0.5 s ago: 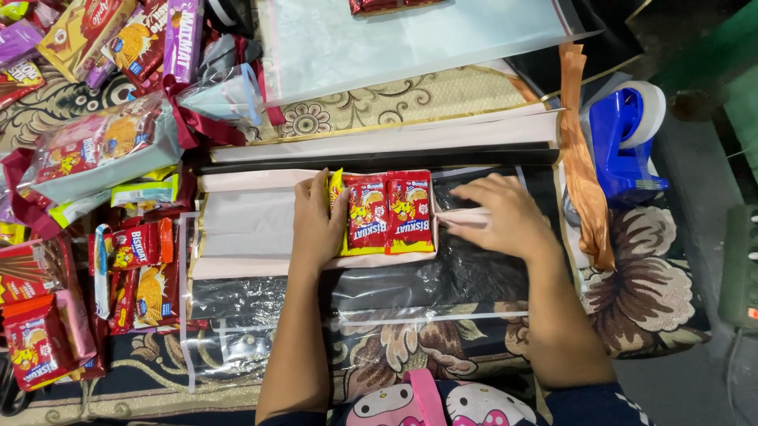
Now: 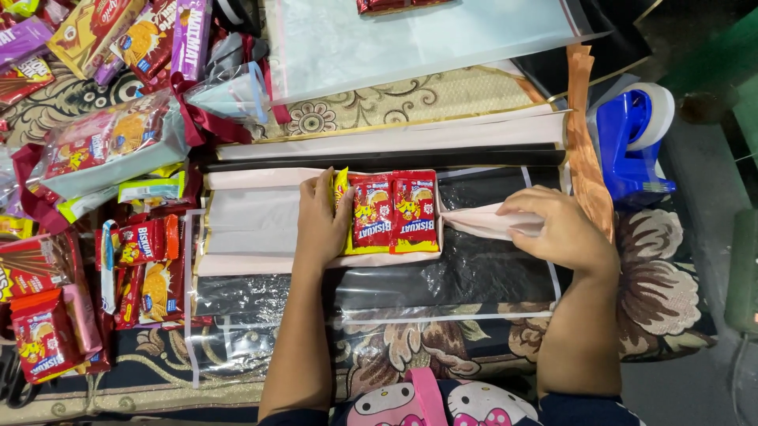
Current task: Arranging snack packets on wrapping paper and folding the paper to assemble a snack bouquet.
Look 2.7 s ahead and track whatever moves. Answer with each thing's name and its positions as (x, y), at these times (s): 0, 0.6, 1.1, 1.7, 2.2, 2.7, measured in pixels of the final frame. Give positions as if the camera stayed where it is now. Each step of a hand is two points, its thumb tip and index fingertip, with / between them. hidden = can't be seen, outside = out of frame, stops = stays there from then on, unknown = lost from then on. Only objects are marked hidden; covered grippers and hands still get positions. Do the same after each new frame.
left hand: (352, 188)/(333, 171) (352, 189)/(332, 172) (338, 189)/(325, 174) (416, 290)/(415, 286) (389, 287)/(379, 275) (392, 286)/(377, 277)
right hand: (513, 233)/(499, 213) (512, 198)/(520, 178) (475, 194)/(479, 187) (462, 192)/(462, 180) (401, 166)/(410, 180) (373, 222)/(378, 205)

